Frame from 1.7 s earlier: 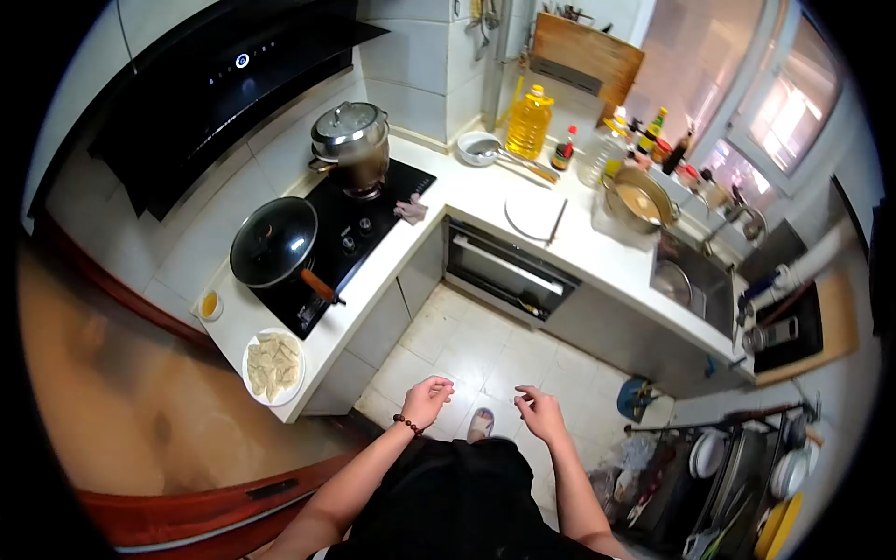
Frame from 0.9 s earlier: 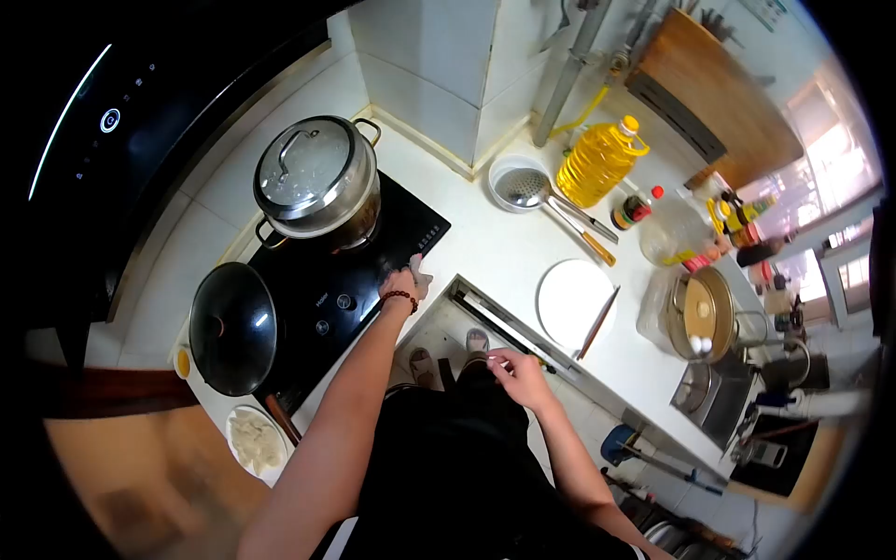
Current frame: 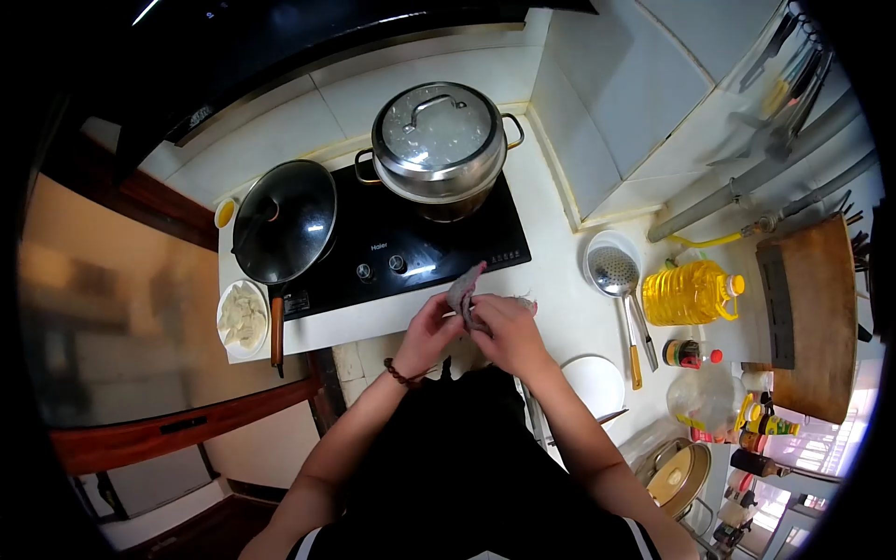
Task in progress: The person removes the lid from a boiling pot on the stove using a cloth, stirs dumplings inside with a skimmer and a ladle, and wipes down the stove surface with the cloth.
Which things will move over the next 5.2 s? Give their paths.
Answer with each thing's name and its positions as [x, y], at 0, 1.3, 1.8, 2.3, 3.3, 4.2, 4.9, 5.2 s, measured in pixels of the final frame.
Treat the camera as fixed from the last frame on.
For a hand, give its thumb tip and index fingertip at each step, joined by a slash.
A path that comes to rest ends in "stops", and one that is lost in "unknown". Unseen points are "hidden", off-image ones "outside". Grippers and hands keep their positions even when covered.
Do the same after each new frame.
small pinkish-grey cloth: [466, 295] [321, 367] [409, 306] [435, 278] [445, 101] [469, 134] [570, 303] [561, 292]
steel and glass pot lid: [437, 134] [437, 134] [437, 134] [437, 134] [440, 133] [465, 178] [535, 298] [539, 293]
left hand: [458, 314]/[462, 298] [344, 310]/[344, 290] [377, 282]/[376, 281] [419, 261]/[414, 227] [441, 108]/[428, 99] [459, 144]/[448, 134] [539, 286]/[539, 271] [527, 286]/[527, 272]
right hand: [476, 326]/[481, 315] [436, 357]/[459, 304] [474, 297]/[478, 301] [455, 281]/[456, 263] [577, 346]/[569, 338] [576, 407]/[568, 399] [615, 441]/[607, 439] [621, 420]/[612, 419]

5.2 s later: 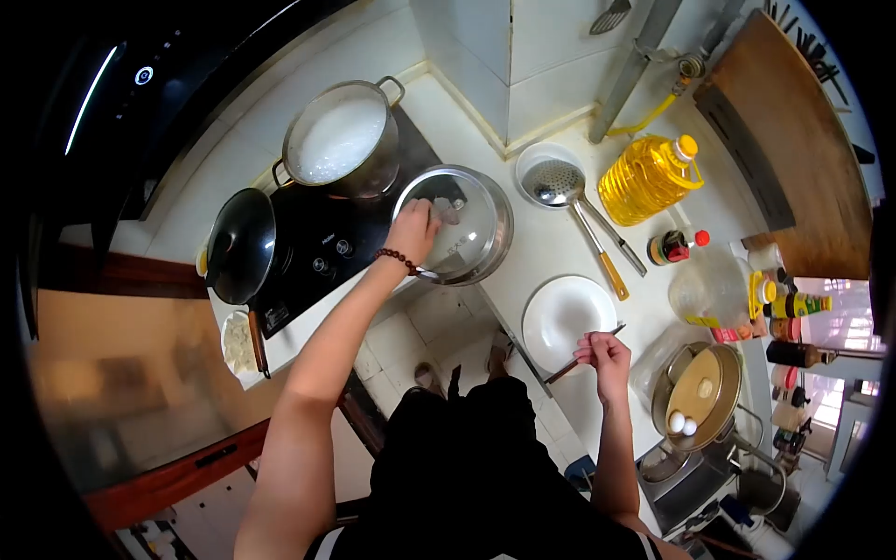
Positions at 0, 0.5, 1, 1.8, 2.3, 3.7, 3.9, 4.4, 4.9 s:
small pinkish-grey cloth: [447, 210] [374, 245] [417, 224] [485, 216] [482, 219] [474, 220] stops
steel and glass pot lid: [454, 224] [416, 226] [446, 232] [477, 227] stops
perforated skimmer with wooden handle: [580, 220] [580, 220] [580, 220] [577, 213] [579, 208] [345, 109] [348, 106] [366, 126] [354, 149]
left hand: [436, 221]/[431, 208] [365, 259]/[359, 248] [399, 242]/[393, 228] [484, 221]/[480, 208] [479, 235]/[470, 215] [318, 271]/[322, 265] [307, 269]/[311, 264] [313, 283]/[315, 280] [315, 284]/[318, 280]
right hand: [596, 335]/[586, 336] [560, 341]/[550, 343] [574, 358]/[566, 358] [600, 270]/[608, 260] [609, 256]/[614, 251] [356, 146]/[362, 130] [356, 134]/[363, 125] [365, 146]/[376, 149] [350, 156]/[354, 161]

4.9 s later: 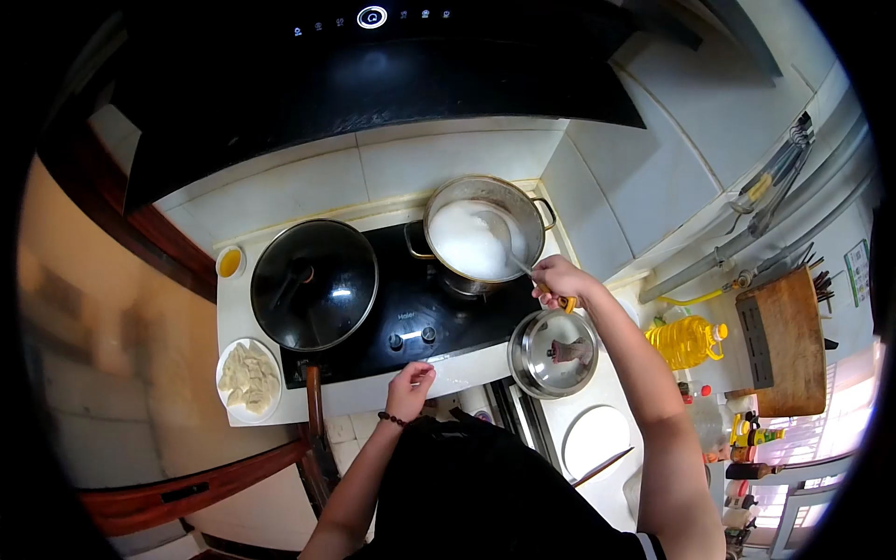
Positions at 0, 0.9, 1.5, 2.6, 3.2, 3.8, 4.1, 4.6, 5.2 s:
perforated skimmer with wooden handle: [515, 260] [543, 225] [542, 229] [598, 298] [602, 315] [583, 317] [578, 310] [561, 308] [540, 301]
left hand: [433, 373]/[431, 368] [441, 372]/[439, 368] [443, 375]/[441, 372] [607, 357]/[609, 362] [603, 367]/[598, 383] [587, 367]/[586, 379] [583, 364]/[581, 379] [564, 364]/[563, 380] [545, 354]/[546, 371]
right hand: [534, 275]/[532, 280] [572, 256]/[567, 255] [572, 267]/[569, 254] [619, 397]/[634, 368] [646, 394]/[649, 388] [655, 381]/[657, 358] [662, 358]/[651, 358] [658, 353]/[653, 354] [667, 353]/[665, 352]

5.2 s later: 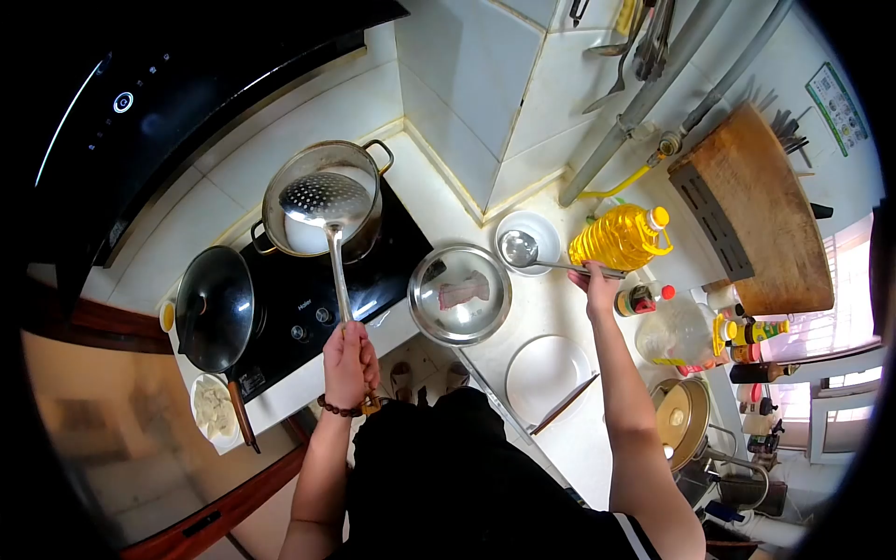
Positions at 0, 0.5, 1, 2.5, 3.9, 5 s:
perforated skimmer with wooden handle: [337, 263] [326, 258] [309, 264] [231, 290] [385, 260] [523, 338]
steel ladle: [553, 263] [563, 255] [543, 240] [322, 182] [568, 258] [601, 274]
left hand: [351, 322]/[365, 339] [338, 317]/[352, 334] [322, 323]/[337, 339] [249, 343]/[265, 360] [383, 332]/[391, 350] [491, 380]/[478, 392]
right hand: [590, 262]/[587, 261] [604, 258]/[600, 257] [599, 231]/[592, 232] [336, 205]/[325, 197] [605, 294]/[600, 289] [615, 313]/[613, 308]

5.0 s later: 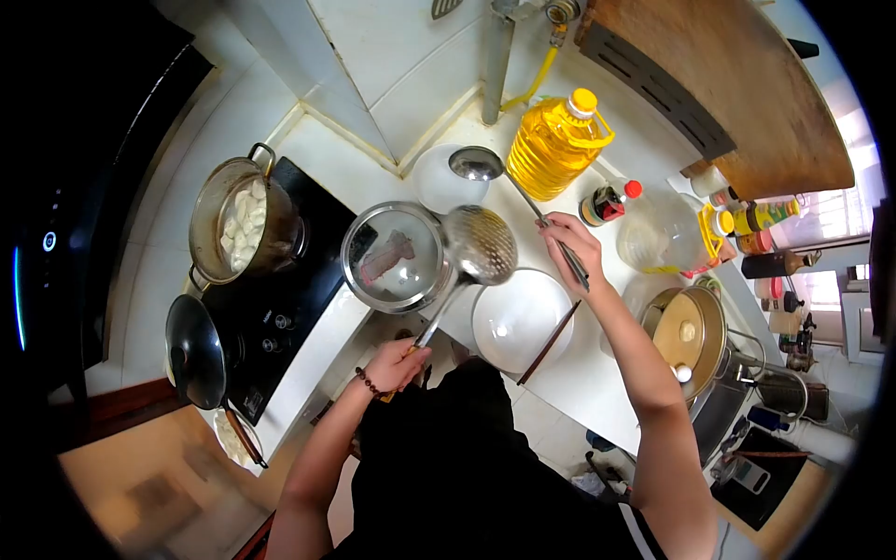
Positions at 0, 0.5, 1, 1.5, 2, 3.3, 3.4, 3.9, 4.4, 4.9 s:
perforated skimmer with wooden handle: [452, 293] [494, 306] [461, 305] [445, 306] [451, 310] [525, 286] [537, 286] [551, 280] [539, 309] [539, 303]
steel ladle: [521, 193] [523, 209] [487, 205] [502, 203] [500, 197] [506, 204] stops
large white plate: [522, 321] [522, 321] [522, 321] [522, 321] [522, 321] [536, 319] [544, 314] [565, 299] [559, 294] [559, 294]
pair of brown chopsticks: [549, 343] [549, 343] [549, 343] [549, 343] [549, 343] [560, 338] [569, 332] [594, 310] [586, 315] [586, 315]
left hand: [427, 349]/[417, 365] [457, 356]/[449, 358] [430, 362]/[423, 367] [417, 366]/[409, 373] [421, 368]/[409, 376] [488, 336]/[488, 315] [498, 334]/[498, 310] [510, 322]/[492, 319] [494, 340]/[479, 331] [484, 326]/[483, 314]
right hand: [551, 236]/[546, 231] [550, 259]/[548, 254] [524, 247]/[508, 237] [536, 248]/[536, 239] [540, 237]/[538, 229] [553, 353]/[566, 353] [561, 348]/[573, 347] [588, 329]/[603, 328] [534, 350]/[544, 339] [512, 347]/[519, 335]

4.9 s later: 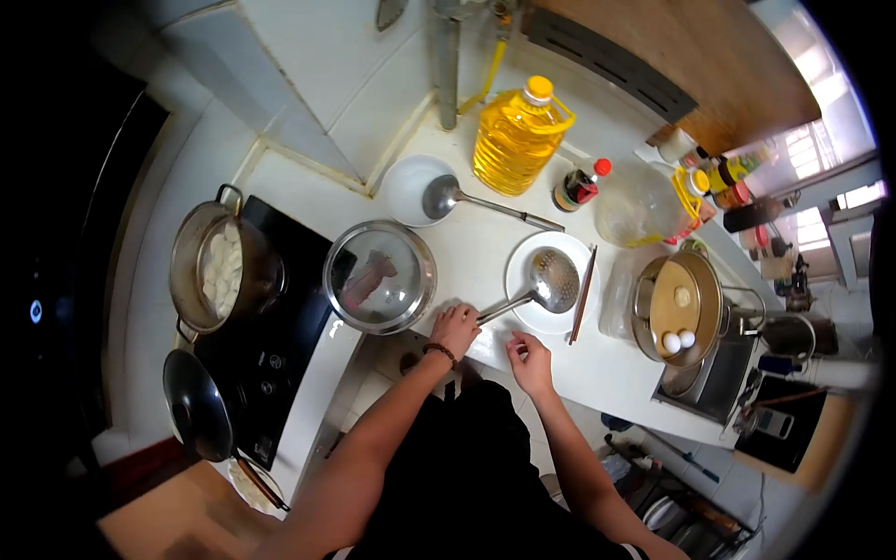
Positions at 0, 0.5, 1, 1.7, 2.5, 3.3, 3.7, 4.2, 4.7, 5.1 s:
small pinkish-grey cloth: [368, 279] [368, 279] [361, 283] [447, 287] [398, 263] [312, 382] [312, 393] [306, 393] [314, 356] [311, 392]
steel and glass pot lid: [379, 277] [379, 277] [379, 277] [380, 276] [341, 375] [363, 477] [377, 488] [382, 486] [380, 488] [381, 493]
perforated skimmer with wooden handle: [529, 297] [491, 323] stops
left hand: [478, 330]/[476, 319] [411, 372]/[406, 366] [351, 437]/[348, 435] [373, 282]/[363, 277] [320, 432]/[314, 429] [362, 527]/[357, 525] [383, 535]/[379, 534] [386, 531]/[383, 531] [387, 534]/[385, 533] [387, 538]/[383, 538]
right hand: [511, 345]/[515, 333] [437, 325]/[432, 312] [366, 284]/[364, 280] [447, 294]/[447, 291] [396, 263]/[389, 249] [322, 394]/[306, 390] [313, 397]/[304, 399] [310, 401]/[303, 407] [313, 361]/[304, 363] [317, 401]/[308, 404]

